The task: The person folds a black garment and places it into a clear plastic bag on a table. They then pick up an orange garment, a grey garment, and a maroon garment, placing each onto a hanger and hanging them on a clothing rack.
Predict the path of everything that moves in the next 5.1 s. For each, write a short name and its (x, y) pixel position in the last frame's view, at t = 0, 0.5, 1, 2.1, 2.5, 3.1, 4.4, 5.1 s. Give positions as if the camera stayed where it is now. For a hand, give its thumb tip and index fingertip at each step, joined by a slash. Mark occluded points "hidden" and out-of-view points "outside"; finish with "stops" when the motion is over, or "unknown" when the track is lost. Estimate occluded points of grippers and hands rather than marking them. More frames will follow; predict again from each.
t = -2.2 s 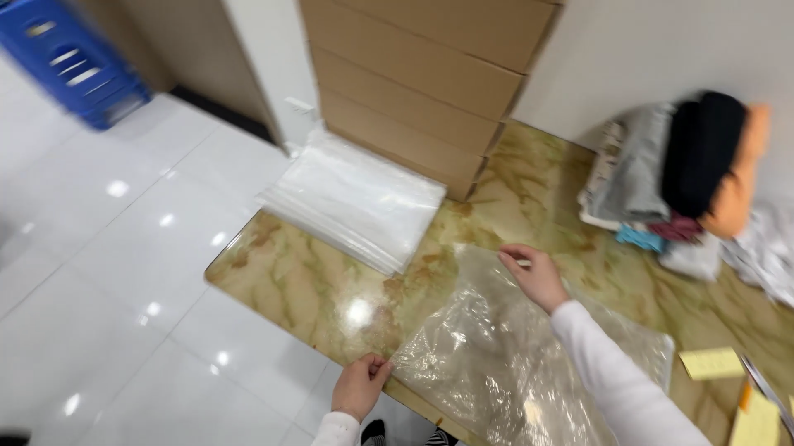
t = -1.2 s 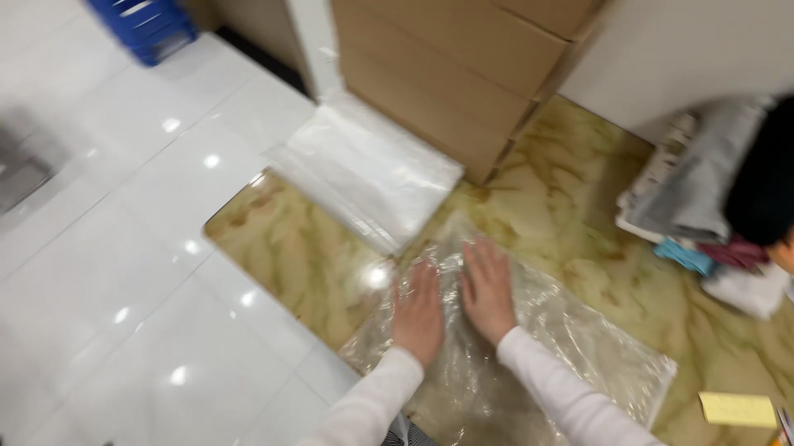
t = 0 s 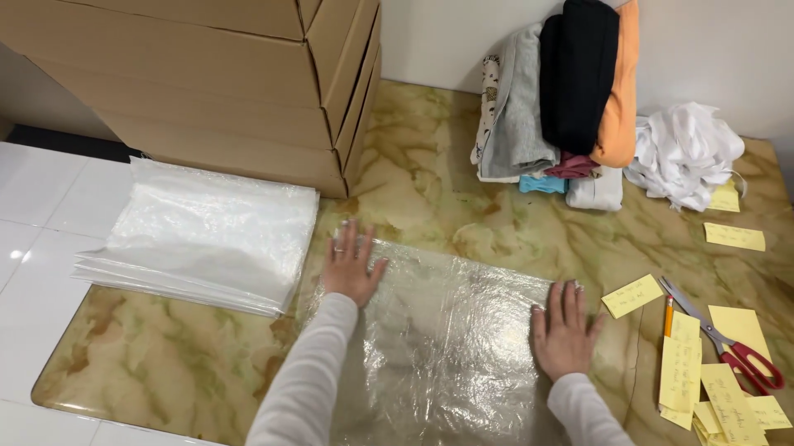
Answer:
clear plastic zip bag: (440, 347) (445, 367) (440, 372) (458, 332) (447, 332) (456, 340) (466, 370) (531, 427)
left hand: (391, 260)/(375, 227) (443, 403)/(439, 363) (304, 411)/(296, 370) (585, 307)/(576, 305) (578, 306)/(573, 301) (569, 275)/(563, 274) outside (389, 345)/(385, 313)
right hand: (535, 306)/(556, 278) (454, 390)/(456, 348) outside (567, 420)/(584, 410) (567, 313)/(576, 317) (582, 326)/(581, 324) outside outside

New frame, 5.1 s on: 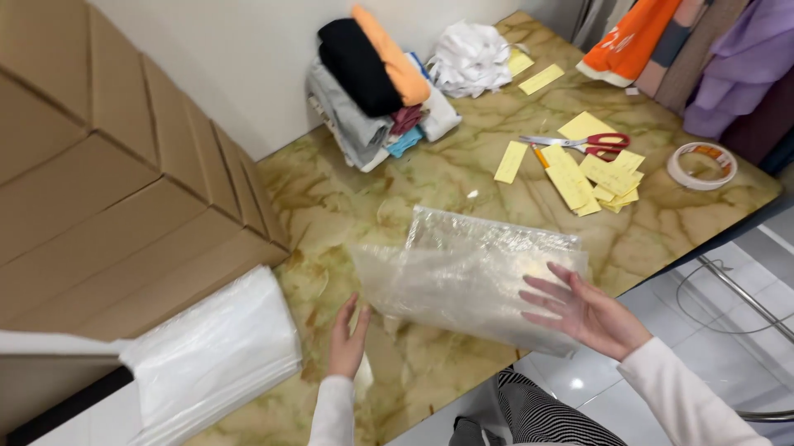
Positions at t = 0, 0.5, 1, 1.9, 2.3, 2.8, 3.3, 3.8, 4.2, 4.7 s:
clear plastic zip bag: (478, 279) (488, 275) (484, 265) (485, 266) (484, 276) (481, 276) (273, 338) (198, 364) (182, 364) (193, 362)
left hand: (366, 311)/(354, 297) (403, 266)/(396, 259) (469, 293)/(450, 262) (422, 293)/(402, 267) (413, 330)/(413, 332) (404, 296)/(403, 307) (231, 424)/(236, 436) (155, 436)/outside (196, 372)/(152, 356) (193, 371)/(171, 349)
right hand: (574, 277)/(549, 267) (565, 255)/(569, 259) (564, 249)/(573, 255) (526, 335)/(528, 296) (541, 248)/(546, 223) (527, 252)/(536, 249) (325, 275)/(325, 267) (246, 292)/(222, 293) (216, 355)/(187, 334) (240, 344)/(236, 317)

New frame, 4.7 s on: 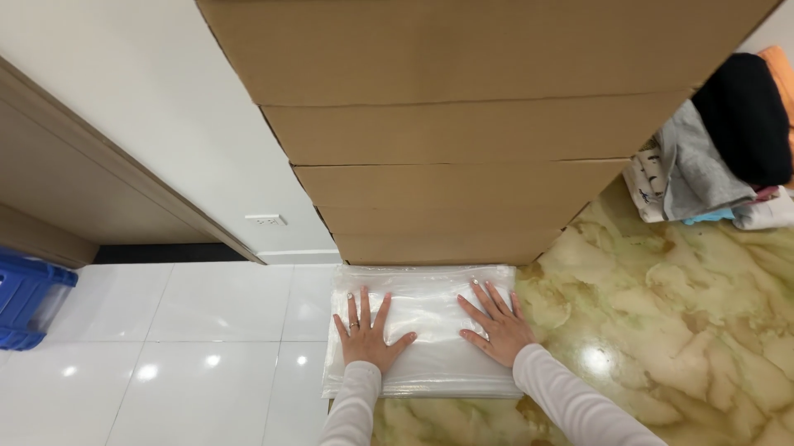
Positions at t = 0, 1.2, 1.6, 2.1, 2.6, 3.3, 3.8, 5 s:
clear plastic zip bag: (424, 328) (444, 287) (444, 287) (444, 287) (444, 287) (444, 287) hidden hidden
black printed T-shirt: (744, 118) (744, 118) (731, 124) (709, 114) outside outside outside outside
left hand: (415, 335)/(387, 294) (677, 245)/(668, 238) (681, 228)/(672, 224) (687, 239)/(670, 233) (790, 238)/(746, 234) outside outside outside
right hand: (462, 331)/(458, 297) outside (768, 179)/outside (711, 176)/(760, 118) outside outside outside unknown

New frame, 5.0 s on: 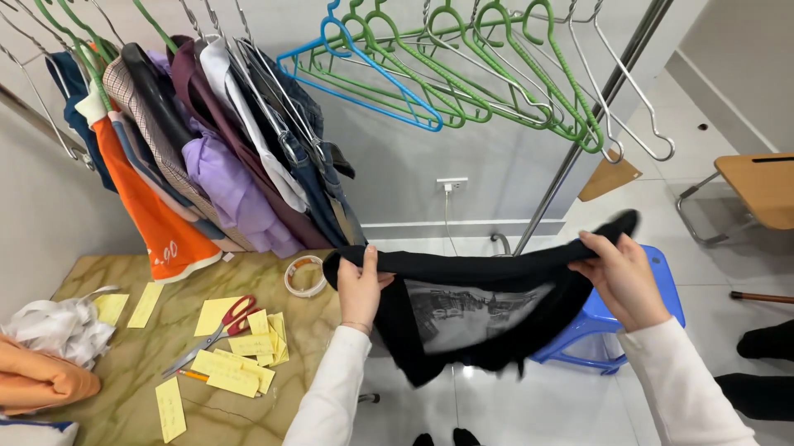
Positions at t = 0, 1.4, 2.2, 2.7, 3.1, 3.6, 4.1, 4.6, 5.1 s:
black printed T-shirt: (471, 310) (397, 308) (512, 289) (498, 336) (473, 343) (433, 360) (422, 344) (404, 246) (377, 173)
blue plastic hanger: (354, 77) (354, 77) (354, 77) (354, 77) (354, 77) (354, 77) (354, 77) (354, 77) (345, 64)
left hand: (372, 249)/(371, 263) (482, 333)/(448, 232) (505, 228)/(505, 239) (525, 281)/(510, 240) (479, 274)/(483, 248) (453, 288)/(466, 250) (425, 275)/(441, 298) (349, 197)/(367, 176) (351, 171)/(371, 149)
right hand: (583, 233)/(597, 250) (520, 288)/(502, 267) (526, 321)/(531, 303) (527, 259)/(524, 270) (476, 257)/(485, 268) (447, 258)/(444, 269) (479, 282)/(477, 265) (486, 233)/(481, 234) (393, 94)/(409, 94)

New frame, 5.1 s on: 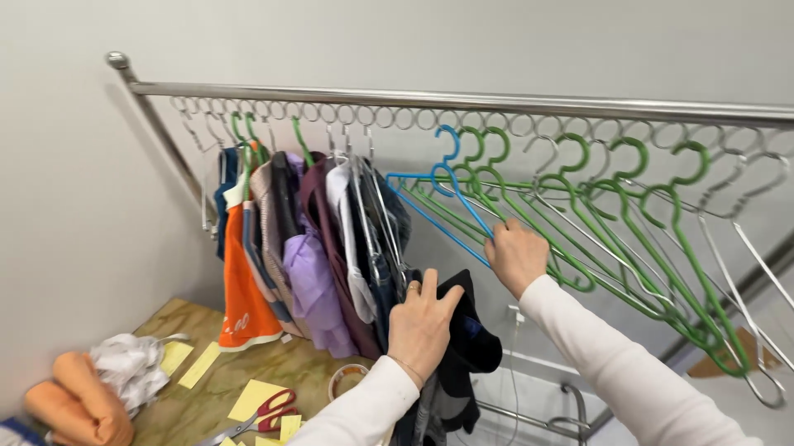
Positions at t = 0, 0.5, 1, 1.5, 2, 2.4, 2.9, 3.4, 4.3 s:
black printed T-shirt: (457, 353) (451, 370) (442, 415) outside outside outside outside outside (398, 212)
blue plastic hanger: (444, 204) (489, 253) outside outside outside outside outside outside (407, 170)
left hand: (425, 312)/(451, 297) (419, 308)/(437, 284) (449, 350)/(458, 333) (503, 442)/(504, 399) outside/(444, 438) (405, 417)/(377, 404) outside (480, 391)/(450, 335) (436, 249)/(434, 249)
right hand: (484, 239)/(500, 243) (544, 324)/(557, 339) outside outside outside outside outside outside (416, 218)/(415, 206)

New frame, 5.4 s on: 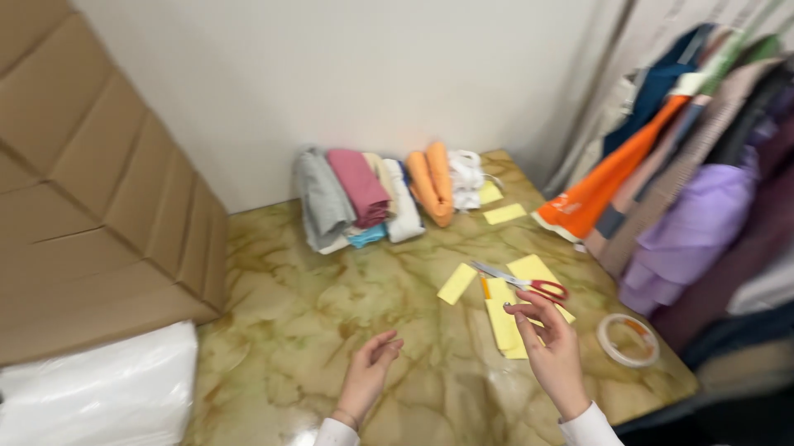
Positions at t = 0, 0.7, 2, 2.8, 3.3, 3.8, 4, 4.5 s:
orange garment: (431, 182) (431, 184) (650, 360) outside outside outside outside outside
left hand: (399, 346)/(399, 333) (463, 211)/(431, 214) (589, 384)/(582, 380) outside outside outside outside outside
right hand: (520, 315)/(517, 296) (555, 255)/(560, 239) (673, 400)/(674, 318) outside outside outside outside outside

